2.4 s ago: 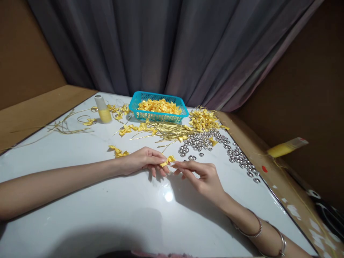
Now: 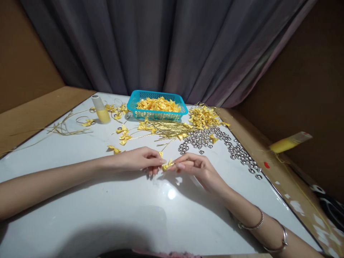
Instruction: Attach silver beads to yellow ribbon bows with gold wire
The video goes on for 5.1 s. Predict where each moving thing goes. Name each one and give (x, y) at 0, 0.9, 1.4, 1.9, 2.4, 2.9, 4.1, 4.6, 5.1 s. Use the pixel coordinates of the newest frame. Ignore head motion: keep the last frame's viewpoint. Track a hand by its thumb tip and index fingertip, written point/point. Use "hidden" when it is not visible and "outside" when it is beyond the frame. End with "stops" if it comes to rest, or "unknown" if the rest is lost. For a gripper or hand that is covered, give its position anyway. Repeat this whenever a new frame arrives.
yellow ribbon bow with gold wire: (168, 165) (174, 164) (165, 148) (184, 147) (180, 171) (169, 159) stops
sewing needle with yellow thread: (173, 166) hidden hidden (178, 166) (182, 162) (186, 158) (179, 157) (171, 170) (173, 167)
left hand: (168, 162)/(161, 172) (170, 157)/(177, 165) (174, 147)/(170, 146) (183, 139)/(183, 141) (183, 160)/(178, 169) (168, 155)/(167, 164) (166, 155)/(165, 162) (168, 158)/(165, 171) (168, 160)/(168, 173)
right hand: (178, 164)/(175, 165) (210, 151)/(206, 154) (232, 149)/(229, 153) (183, 162)/(181, 165) (181, 170)/(181, 177) (190, 150)/(188, 153) (191, 154)/(181, 152) (172, 170)/(172, 178) (175, 166)/(175, 174)

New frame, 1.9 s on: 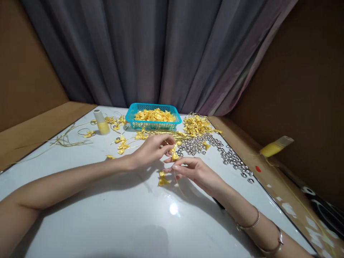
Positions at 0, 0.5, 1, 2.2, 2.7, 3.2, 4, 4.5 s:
yellow ribbon bow with gold wire: (174, 153) (168, 173) (162, 165) (160, 165) (161, 167) stops
sewing needle with yellow thread: (169, 170) (173, 166) (177, 163) (170, 163) (164, 175) stops
left hand: (174, 146)/(174, 147) (174, 164)/(170, 174) (162, 161)/(161, 170) (160, 161)/(159, 169) (161, 164)/(159, 177) (162, 166)/(162, 178) (162, 167)/(160, 179) (162, 167)/(163, 177)
right hand: (174, 167)/(172, 170) (172, 173)/(172, 180) (180, 155)/(179, 159) (180, 158)/(173, 157) (165, 174)/(165, 182) (167, 171)/(168, 179) (168, 176)/(170, 188) (168, 175)/(170, 186)

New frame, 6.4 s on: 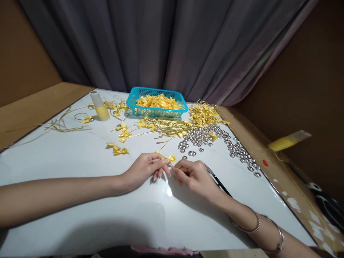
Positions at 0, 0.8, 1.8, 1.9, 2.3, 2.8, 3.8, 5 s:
yellow ribbon bow with gold wire: (170, 159) (170, 159) (170, 164) (170, 164) (170, 163) (171, 164) (172, 174) (173, 176)
sewing needle with yellow thread: (171, 168) (170, 167) (171, 170) (171, 169) (169, 167) (181, 158) (173, 166) (177, 160)
left hand: (170, 160)/(169, 173) (170, 162)/(168, 175) (163, 169)/(167, 177) (163, 170)/(167, 178) (164, 166)/(167, 175) (170, 162)/(172, 167) (171, 175)/(174, 178) (174, 172)/(173, 183)
right hand: (174, 169)/(178, 181) (173, 169)/(176, 181) (178, 173)/(178, 182) (178, 173)/(178, 183) (173, 169)/(174, 178) (184, 157)/(180, 160) (174, 165)/(179, 172) (179, 162)/(183, 158)

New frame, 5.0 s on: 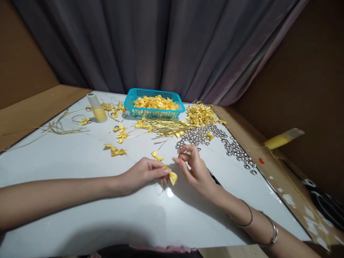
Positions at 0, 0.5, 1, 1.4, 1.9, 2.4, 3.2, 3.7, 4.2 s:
yellow ribbon bow with gold wire: (170, 175) (170, 170) (170, 169) (171, 178) (172, 178) (170, 180) (167, 169) (166, 171) (167, 177)
sewing needle with yellow thread: (174, 159) (171, 163) (169, 166) (167, 169) (169, 167) (199, 137) (214, 137) (215, 142) (195, 148)
left hand: (171, 171)/(170, 182) (169, 168)/(168, 179) (171, 166)/(172, 178) (170, 173)/(170, 183) (172, 175)/(172, 188) (172, 177)/(169, 190) (169, 166)/(166, 176) (170, 169)/(159, 168) (172, 175)/(172, 169)
right hand: (176, 161)/(180, 157) (165, 171)/(169, 162) (167, 169)/(173, 157) (168, 167)/(173, 153) (169, 165)/(174, 152) (197, 137)/(205, 131) (213, 133)/(218, 132) (212, 131)/(219, 129) (198, 148)/(198, 143)

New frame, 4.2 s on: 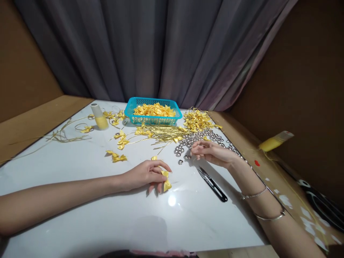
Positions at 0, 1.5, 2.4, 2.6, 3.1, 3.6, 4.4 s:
sewing needle with yellow thread: (191, 152) (185, 155) (183, 152) (184, 151) (182, 151) (181, 153) (176, 153)
right hand: (195, 152)/(195, 147) (188, 156)/(188, 150) (183, 151)/(187, 146) (183, 150)/(188, 145) (182, 149)/(186, 145) (181, 153)/(182, 150) (182, 159)/(178, 162)

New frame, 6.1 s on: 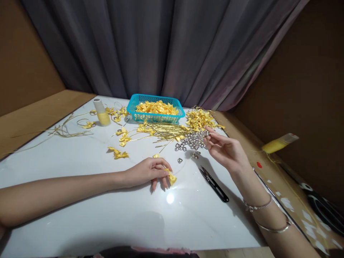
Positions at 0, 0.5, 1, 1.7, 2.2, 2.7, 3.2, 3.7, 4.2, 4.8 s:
yellow ribbon bow with gold wire: (171, 177) (171, 177) (172, 176) (171, 171) (171, 166) (169, 164) (170, 168) (173, 177) (171, 182) (167, 174)
sewing needle with yellow thread: (206, 134) (203, 133) (208, 129) hidden hidden hidden (184, 102) (197, 92) (199, 92) (174, 177)
silver bead: (195, 156) (194, 156) (194, 155) (170, 165) (168, 165) (166, 167) (167, 171) (170, 179) hidden hidden
left hand: (172, 173)/(171, 174) (172, 173)/(171, 174) (173, 173)/(172, 174) (170, 169)/(171, 170) (164, 164)/(171, 163) (165, 163)/(169, 160) (167, 164)/(169, 164) (170, 172)/(171, 170) (173, 189)/(174, 179) (172, 178)/(170, 175)
right hand: (211, 137)/(210, 129) (208, 132)/(205, 130) (211, 129)/(207, 125) (281, 111)/(261, 112) unknown

